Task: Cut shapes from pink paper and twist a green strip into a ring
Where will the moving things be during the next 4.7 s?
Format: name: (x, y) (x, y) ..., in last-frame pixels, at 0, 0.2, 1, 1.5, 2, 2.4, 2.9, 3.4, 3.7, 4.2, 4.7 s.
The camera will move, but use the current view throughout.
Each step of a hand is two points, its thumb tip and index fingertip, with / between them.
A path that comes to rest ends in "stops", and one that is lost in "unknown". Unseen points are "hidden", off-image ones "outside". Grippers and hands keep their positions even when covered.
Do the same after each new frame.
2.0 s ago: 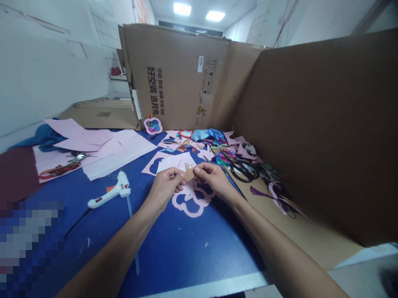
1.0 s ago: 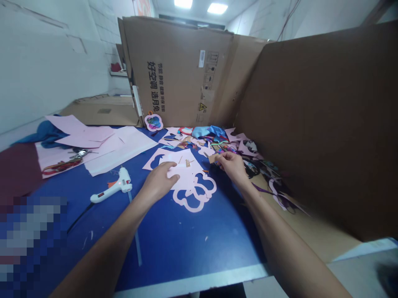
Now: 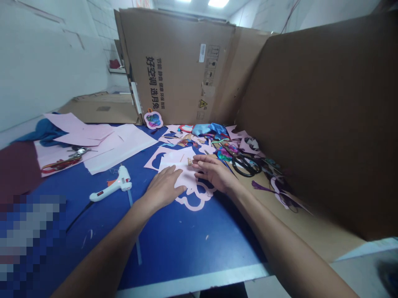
thin cardboard slivers: (190, 161) (190, 161) (190, 161) (190, 161) (190, 161) (190, 161) (190, 161) (174, 178) (174, 179) (162, 172) hidden
square pink paper sheet: (186, 171) (186, 171) (188, 173) (188, 173) (192, 174) (193, 176) (187, 174) (187, 186) (189, 186) (193, 172) (191, 166)
left hand: (185, 187)/(182, 172) (185, 186)/(183, 173) (186, 188)/(186, 176) (188, 188)/(188, 178) (190, 189)/(192, 178) (187, 184)/(190, 173) (176, 166)/(170, 152) (180, 170)/(175, 164) (180, 171)/(176, 166) (170, 165)/(166, 161) (163, 158)/(159, 151)
right hand: (197, 162)/(195, 158) (198, 162)/(196, 158) (197, 167)/(198, 163) (197, 168)/(200, 164) (196, 169)/(200, 167) (196, 173)/(198, 173) (196, 169)/(200, 171) (193, 175)/(194, 175) (194, 175)/(194, 175) (202, 163)/(202, 163) (201, 161)/(201, 159)

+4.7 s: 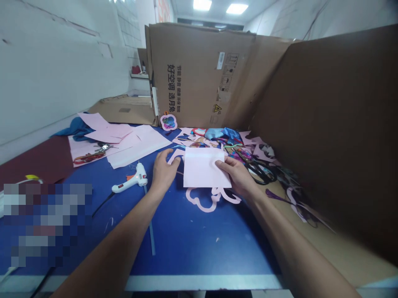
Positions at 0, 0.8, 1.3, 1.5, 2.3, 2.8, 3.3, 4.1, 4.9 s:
square pink paper sheet: (205, 167) (176, 153) (172, 154) (172, 154) (176, 155) (185, 166) (168, 151) (171, 153) (171, 153)
square pink paper sheet: hidden (205, 165) (203, 165) (202, 165) (228, 139) (192, 164) (171, 149) (174, 150) (175, 151)
pink flower-shaped paper frame: (227, 193) (227, 193) (227, 193) (227, 193) (227, 193) (227, 193) (227, 193) (224, 197) (226, 203)
left hand: (178, 158)/(174, 151) (171, 154)/(168, 144) (166, 155)/(162, 146) (165, 155)/(162, 147) (167, 156)/(165, 147) (177, 157)/(183, 154) (163, 155)/(157, 143) (166, 156)/(160, 144) (166, 157)/(161, 146)
right hand: (215, 163)/(214, 161) (220, 167)/(219, 168) (218, 173)/(215, 165) (216, 176)/(213, 164) (239, 149)/(239, 152) (211, 171)/(205, 170) (222, 171)/(220, 170) (217, 183)/(214, 178) (219, 183)/(217, 186)

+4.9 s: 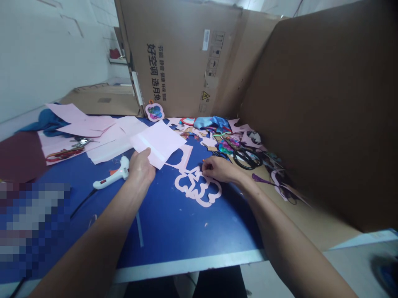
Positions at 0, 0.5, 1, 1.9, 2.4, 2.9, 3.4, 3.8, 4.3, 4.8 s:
square pink paper sheet: (157, 145) (158, 145) (159, 146) (177, 164) (186, 169) stops
square pink paper sheet: (160, 142) (160, 142) (160, 143) (177, 161) (189, 164) stops
pink flower-shaped paper frame: (189, 183) (189, 183) (186, 185) (201, 170) (191, 172) (184, 169) (188, 167) (188, 164) (187, 165) (178, 165)
pink flower-shaped paper frame: (206, 190) (208, 188) (193, 184) (208, 172) (197, 173) (193, 170) (195, 166) (196, 163) (199, 161) (210, 150)
left hand: (151, 149)/(145, 138) (152, 148)/(146, 137) (154, 150)/(148, 139) (169, 159)/(165, 148) (186, 151)/(188, 161) (182, 155)/(184, 154) (186, 160)/(184, 154) (186, 160)/(186, 155) (184, 159)/(186, 158) (177, 156)/(177, 155)
right hand: (207, 172)/(206, 175) (204, 172)/(203, 168) (192, 172)/(192, 167) (202, 159)/(206, 162) (198, 159)/(200, 162) (194, 159)/(196, 150) (196, 155)/(200, 157) (200, 151)/(203, 154) (202, 149)/(205, 154) (214, 142)/(218, 144)

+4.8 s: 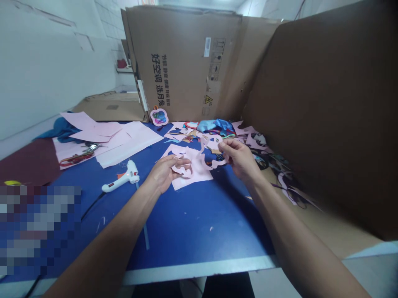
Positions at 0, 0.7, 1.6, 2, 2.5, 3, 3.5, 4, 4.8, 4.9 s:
pink flower-shaped paper frame: (183, 168) (185, 163) (184, 166) (187, 168) (190, 168) (191, 166) (187, 167) (189, 167) (194, 169) (195, 170)
pink flower-shaped paper frame: (213, 153) (199, 163) (200, 163) (200, 168) (204, 172) (199, 181) (201, 178) (200, 176) (199, 172) (200, 172)
left hand: (181, 159)/(181, 159) (177, 153)/(188, 157) (176, 151)/(186, 155) (186, 161)/(186, 156) (190, 158)/(189, 162) (190, 161)/(188, 168) (181, 158)/(179, 167) unknown
right hand: (217, 144)/(222, 147) (204, 153)/(206, 157) (202, 154)/(206, 157) (201, 158)/(204, 159) (202, 163)/(204, 165) (199, 165)/(204, 170) (202, 166)/(206, 169) (207, 157)/(208, 160) (201, 155)/(205, 160) (200, 156)/(205, 160)

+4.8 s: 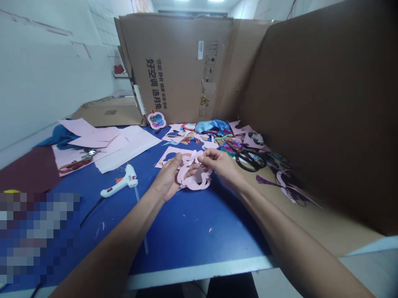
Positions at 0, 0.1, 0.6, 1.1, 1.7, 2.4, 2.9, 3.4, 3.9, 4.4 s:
left hand: (183, 152)/(191, 156) (182, 151)/(190, 156) (194, 168)/(191, 158) (190, 168)/(190, 156) (186, 161)/(187, 160) (186, 164)/(185, 165) (186, 164)/(186, 163) (189, 166)/(187, 161) (188, 164)/(187, 162) (186, 163)/(185, 166)
right hand: (197, 157)/(202, 161) (197, 158)/(202, 161) (195, 161)/(201, 165) (195, 165)/(199, 167) (198, 160)/(203, 162) (195, 162)/(201, 165) (196, 163)/(200, 167) (198, 159)/(204, 164) (196, 162)/(202, 166) (195, 162)/(202, 167)

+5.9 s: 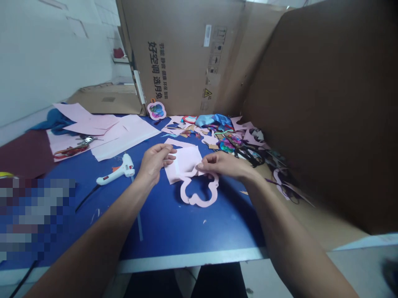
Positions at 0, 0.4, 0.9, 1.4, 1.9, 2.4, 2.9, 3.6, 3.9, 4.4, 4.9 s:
thin orange strip: hidden (205, 158) (209, 158) (205, 159) (205, 157) (202, 157) (187, 160) stops
left hand: (173, 147)/(173, 149) (181, 161)/(183, 157) (180, 162)/(185, 159) (176, 158)/(181, 156) (171, 154)/(176, 151) (175, 156)/(182, 154) (184, 163)/(188, 161) (180, 163)/(183, 166) (180, 162)/(181, 167) (179, 161)/(180, 166) (180, 162)/(184, 161)
right hand: (199, 164)/(205, 169) (213, 153)/(211, 154) (219, 153)/(216, 152) (211, 156)/(209, 155) (211, 154)/(209, 157) (210, 155)/(209, 158) (191, 160)/(189, 161) (193, 161)/(189, 165) (194, 159)/(191, 164) (194, 159)/(189, 161) (194, 157)/(191, 160)

